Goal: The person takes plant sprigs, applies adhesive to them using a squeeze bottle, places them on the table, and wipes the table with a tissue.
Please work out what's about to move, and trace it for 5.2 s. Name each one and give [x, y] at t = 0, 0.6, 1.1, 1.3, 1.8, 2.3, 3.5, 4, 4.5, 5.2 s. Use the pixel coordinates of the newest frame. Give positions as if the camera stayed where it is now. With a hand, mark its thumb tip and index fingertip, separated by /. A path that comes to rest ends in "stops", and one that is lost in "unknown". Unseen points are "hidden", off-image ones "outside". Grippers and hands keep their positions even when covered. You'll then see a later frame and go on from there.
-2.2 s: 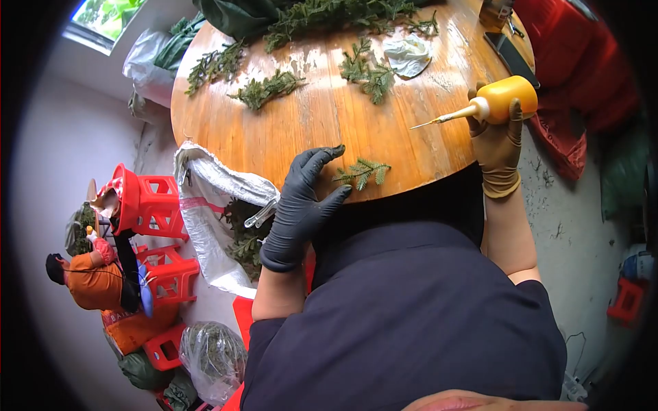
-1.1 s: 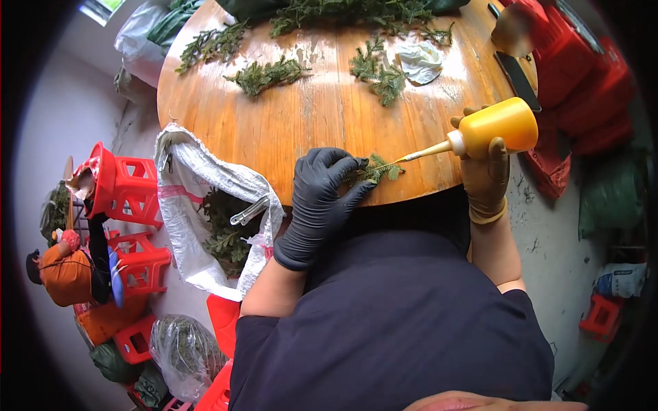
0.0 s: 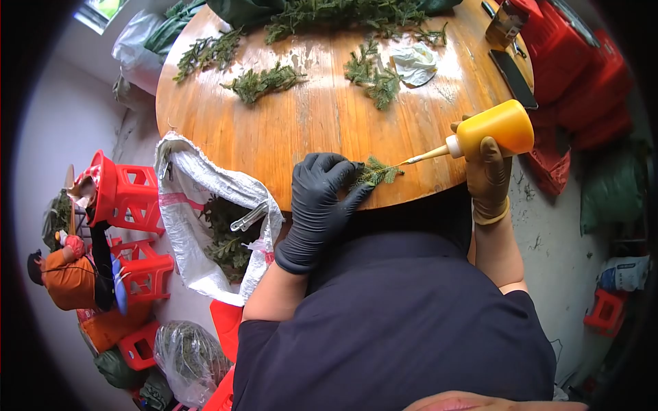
yellow squeeze glue bottle: [492, 132] [506, 133] [501, 110] [500, 110] [503, 111] [505, 114] [474, 128] [481, 132] [471, 133] [486, 138]
green fir sprig: hidden hidden hidden hidden [268, 84] [354, 152] hidden [372, 180] stops
left hand: [365, 186]/[356, 169] [366, 188]/[359, 166] [194, 197]/[192, 185] [225, 151]/[221, 136] [243, 95]/[239, 83] [323, 151]/[317, 142] unknown
right hand: [488, 142]/[478, 115] [507, 135]/[496, 116] [510, 115]/[493, 96] [508, 113]/[491, 95] [510, 115]/[492, 95] [512, 119]/[493, 97] [475, 141]/[460, 109] [480, 146]/[468, 113] [468, 148]/[456, 116] [483, 150]/[470, 121]

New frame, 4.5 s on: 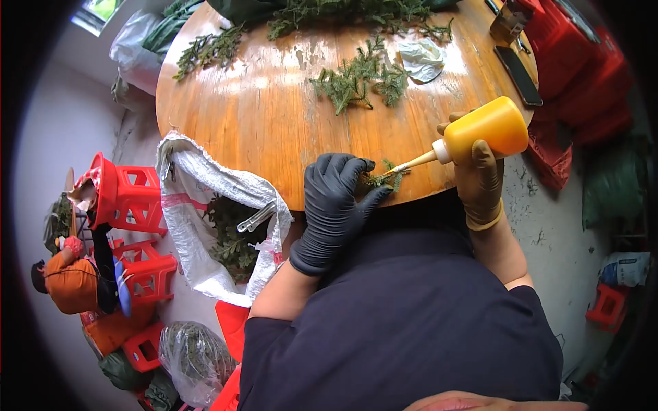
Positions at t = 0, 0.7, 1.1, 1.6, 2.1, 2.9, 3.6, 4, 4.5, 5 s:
yellow squeeze glue bottle: [483, 130] [497, 135] [504, 136] [515, 131] [511, 112] [515, 115] [515, 114] [514, 119] [503, 140] [494, 141]
green fir sprig: [336, 88] [336, 88] [336, 88] [336, 88] [336, 88] [301, 60] [362, 111] [395, 178] [396, 172] [395, 170]
left hand: [382, 190]/[367, 167] [381, 188]/[366, 173] [384, 188]/[368, 174] [372, 194]/[359, 179] [232, 182]/[220, 160] [275, 70]/[269, 67] [326, 127]/[317, 112] [353, 183]/[358, 166] [390, 185]/[386, 165] [390, 184]/[383, 165]
right hand: [482, 145]/[468, 113] [495, 147]/[481, 118] [500, 146]/[491, 118] [516, 135]/[504, 113] [520, 114]/[498, 95] [524, 118]/[501, 99] [527, 119]/[501, 98] [529, 125]/[501, 101] [508, 152]/[490, 119] [489, 155]/[479, 121]

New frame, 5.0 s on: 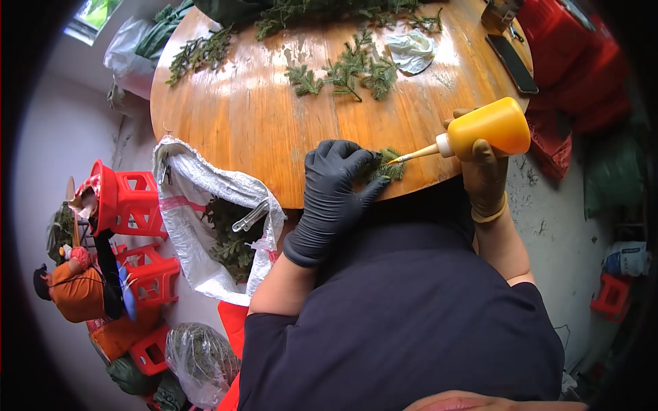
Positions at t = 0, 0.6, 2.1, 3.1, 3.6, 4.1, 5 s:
yellow squeeze glue bottle: [486, 130] [506, 128] [510, 99] [510, 103] [466, 115] [454, 118] [487, 124]
green fir sprig: [304, 80] [304, 80] [304, 80] [360, 178] [365, 180] stops
left hand: [382, 179]/[373, 159] [382, 179]/[374, 158] [247, 135]/[250, 107] [363, 188]/[362, 166] [372, 188]/[364, 168] stops
right hand: [480, 145]/[469, 111] [504, 137]/[493, 109] [517, 104]/[493, 85] [517, 107]/[494, 87] [470, 128]/[448, 98] [448, 134]/[432, 105] [477, 138]/[468, 110]

